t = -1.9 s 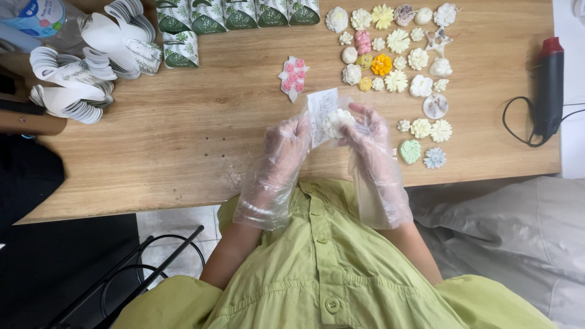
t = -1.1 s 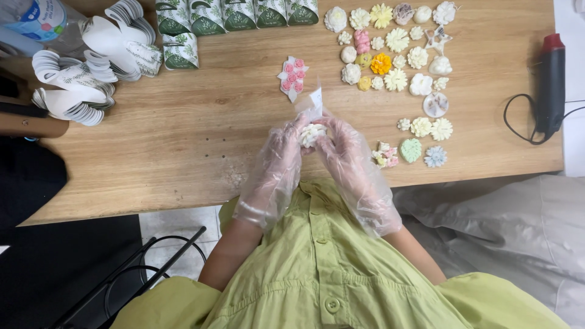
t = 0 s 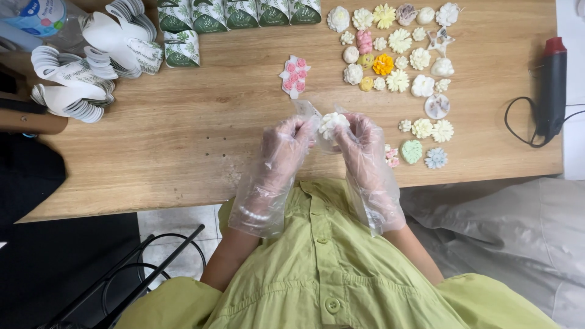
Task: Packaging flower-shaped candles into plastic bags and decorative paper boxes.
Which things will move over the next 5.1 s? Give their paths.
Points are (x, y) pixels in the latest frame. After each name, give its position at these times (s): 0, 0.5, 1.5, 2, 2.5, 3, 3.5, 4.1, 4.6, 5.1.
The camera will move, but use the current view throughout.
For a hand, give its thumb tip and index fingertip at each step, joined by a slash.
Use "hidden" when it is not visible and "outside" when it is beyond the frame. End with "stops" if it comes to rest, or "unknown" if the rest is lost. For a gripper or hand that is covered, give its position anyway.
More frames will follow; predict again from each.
white flower candle: (333, 125) (327, 123) (330, 124) (327, 132) (328, 131) hidden hidden (316, 141) (325, 148) (323, 178)
clear plastic bag with label: (313, 119) (315, 119) (325, 116) (320, 122) (325, 123) (315, 125) (319, 131) (323, 139) (332, 147) (334, 167)
left hand: (314, 123)/(312, 127) (317, 129)/(310, 131) (326, 134)/(320, 147) (311, 128)/(317, 131) (319, 133)/(322, 142) (331, 141)/(327, 146) (330, 149)/(333, 154) (354, 174)/(349, 187) (321, 153)/(312, 118) (334, 175)/(338, 148)
right hand: (336, 126)/(336, 117) (328, 133)/(340, 122) (327, 140)/(339, 122) (325, 148)/(326, 129) (327, 145)/(333, 116) (323, 144)/(324, 136) (323, 146)/(323, 140) (327, 143)/(325, 142) (342, 148)/(340, 141) (337, 161)/(334, 154)

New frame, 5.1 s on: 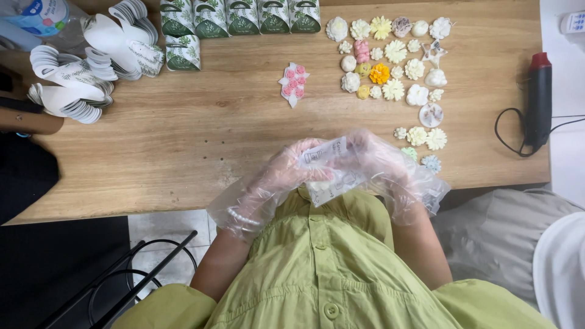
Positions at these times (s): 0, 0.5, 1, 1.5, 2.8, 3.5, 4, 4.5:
white flower candle: (319, 181) (313, 149) (323, 146) (325, 154) (323, 152) (322, 171) stops
clear plastic bag with label: (330, 170) (319, 132) (327, 129) (328, 136) (328, 145) (327, 165) (326, 172) (321, 168)
left hand: (330, 178)/(334, 151) (314, 139)/(310, 124) (306, 139)/(305, 118) (316, 129)/(321, 125) (324, 169)/(288, 105) (330, 184)/(317, 130) (329, 185)/(312, 117) (322, 178)/(301, 117)
right hand: (334, 164)/(330, 157) (391, 116)/(368, 107) (356, 126)/(370, 103) (371, 124)/(376, 122) (349, 142)/(351, 141) (331, 144)/(341, 120) (321, 133)/(312, 149) (321, 145)/(301, 145)

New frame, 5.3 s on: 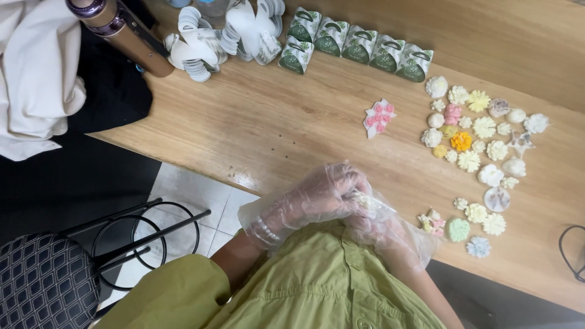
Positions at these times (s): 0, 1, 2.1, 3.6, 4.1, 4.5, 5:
white flower candle: (362, 201) (383, 168) (382, 181) (379, 183) (385, 186) stops
clear plastic bag with label: (367, 204) (381, 175) (380, 187) (377, 188) (383, 191) stops
left hand: (367, 208)/(362, 191) (252, 8)/outside (254, 12)/(254, 2) (269, 25)/(259, 14) (279, 21)/(266, 15) (278, 20)/outside (276, 20)/(265, 8)
right hand: (374, 185)/(343, 182) (381, 166)/(374, 159) (379, 183)/(384, 173) (356, 188)/(376, 175) (363, 191)/(383, 177) (388, 185)/(388, 177) (377, 184)/(390, 176)

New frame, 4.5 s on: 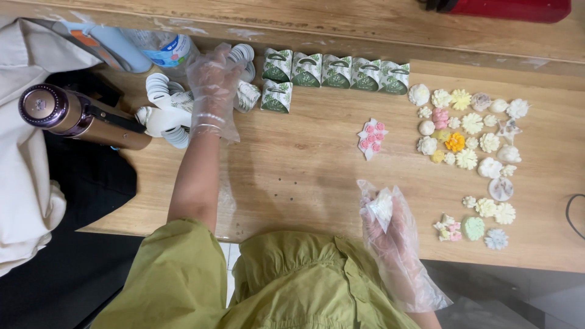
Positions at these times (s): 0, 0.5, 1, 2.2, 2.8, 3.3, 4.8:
white flower candle: (382, 202) (381, 203) (383, 203) (389, 198) (394, 202) (417, 204) (352, 197)
clear plastic bag with label: (381, 207) (380, 209) (382, 208) (387, 203) (391, 205) (415, 207) (352, 198)
green and white leaf-print paper box: (241, 90) (241, 90) (241, 90) (241, 90) (233, 64) (349, 158) (356, 194)
left hand: (244, 63)/(228, 47) (242, 64)/(229, 55) (230, 56)/(231, 55) (224, 74)/(223, 54) (195, 49)/(184, 46) (312, 149)/(310, 153) (349, 189)/(344, 171)
right hand: (385, 200)/(382, 191) (375, 202)/(384, 190) (390, 199)/(385, 191) (387, 196)/(390, 185) (408, 194)/(397, 189) (438, 193)/(410, 186) (357, 201)/(360, 196)

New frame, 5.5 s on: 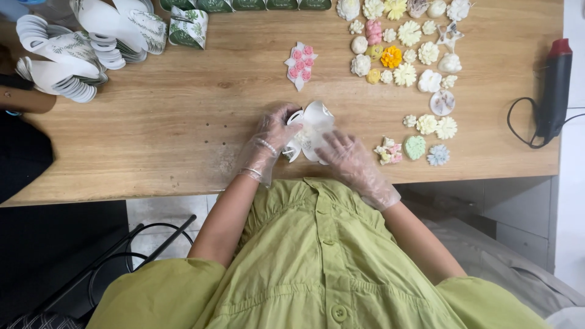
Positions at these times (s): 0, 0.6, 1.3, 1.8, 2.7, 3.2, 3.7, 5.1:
green and white leaf-print paper box: (310, 133) (303, 139) (303, 147) (298, 144) (307, 134) (310, 134) (312, 132) (318, 130)
left hand: (300, 127)/(296, 112) (304, 137)/(300, 119) (301, 136)/(309, 125) (292, 160)/(283, 126) (295, 138)/(296, 122) (302, 147)/(306, 121) (307, 146)/(307, 120) (315, 143)/(312, 119)
right hand: (332, 166)/(319, 148) (312, 158)/(307, 144) (312, 141)/(309, 139) (313, 138)/(311, 132) (316, 137)/(315, 138) (319, 141)/(315, 133) (318, 141)/(321, 135) (327, 126)/(323, 137)

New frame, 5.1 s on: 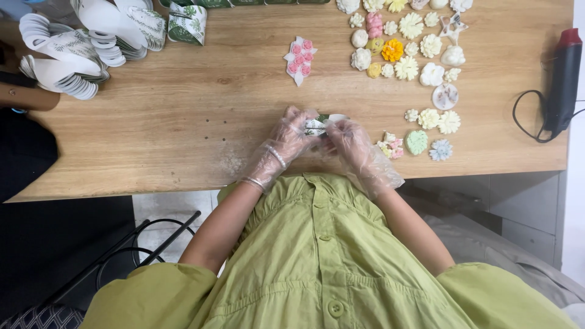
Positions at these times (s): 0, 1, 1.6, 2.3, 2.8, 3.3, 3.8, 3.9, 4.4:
green and white leaf-print paper box: (319, 127) (325, 128) (316, 128) (313, 125) (306, 126) (313, 132) (316, 132) (317, 133) (263, 72)
left hand: (316, 140)/(312, 116) (317, 139)/(315, 116) (317, 141)/(313, 119) (316, 141)/(309, 123) (309, 144)/(295, 116) (311, 135)/(307, 134) (312, 131)/(308, 123) (313, 130)/(308, 123) (260, 143)/(253, 136)
right hand: (327, 123)/(324, 134) (359, 133)/(373, 109) (323, 142)/(322, 117) (314, 136)/(311, 133) (307, 140)/(309, 135) (318, 140)/(314, 137) (321, 139)/(318, 131) (322, 138)/(318, 131) (272, 65)/(274, 63)

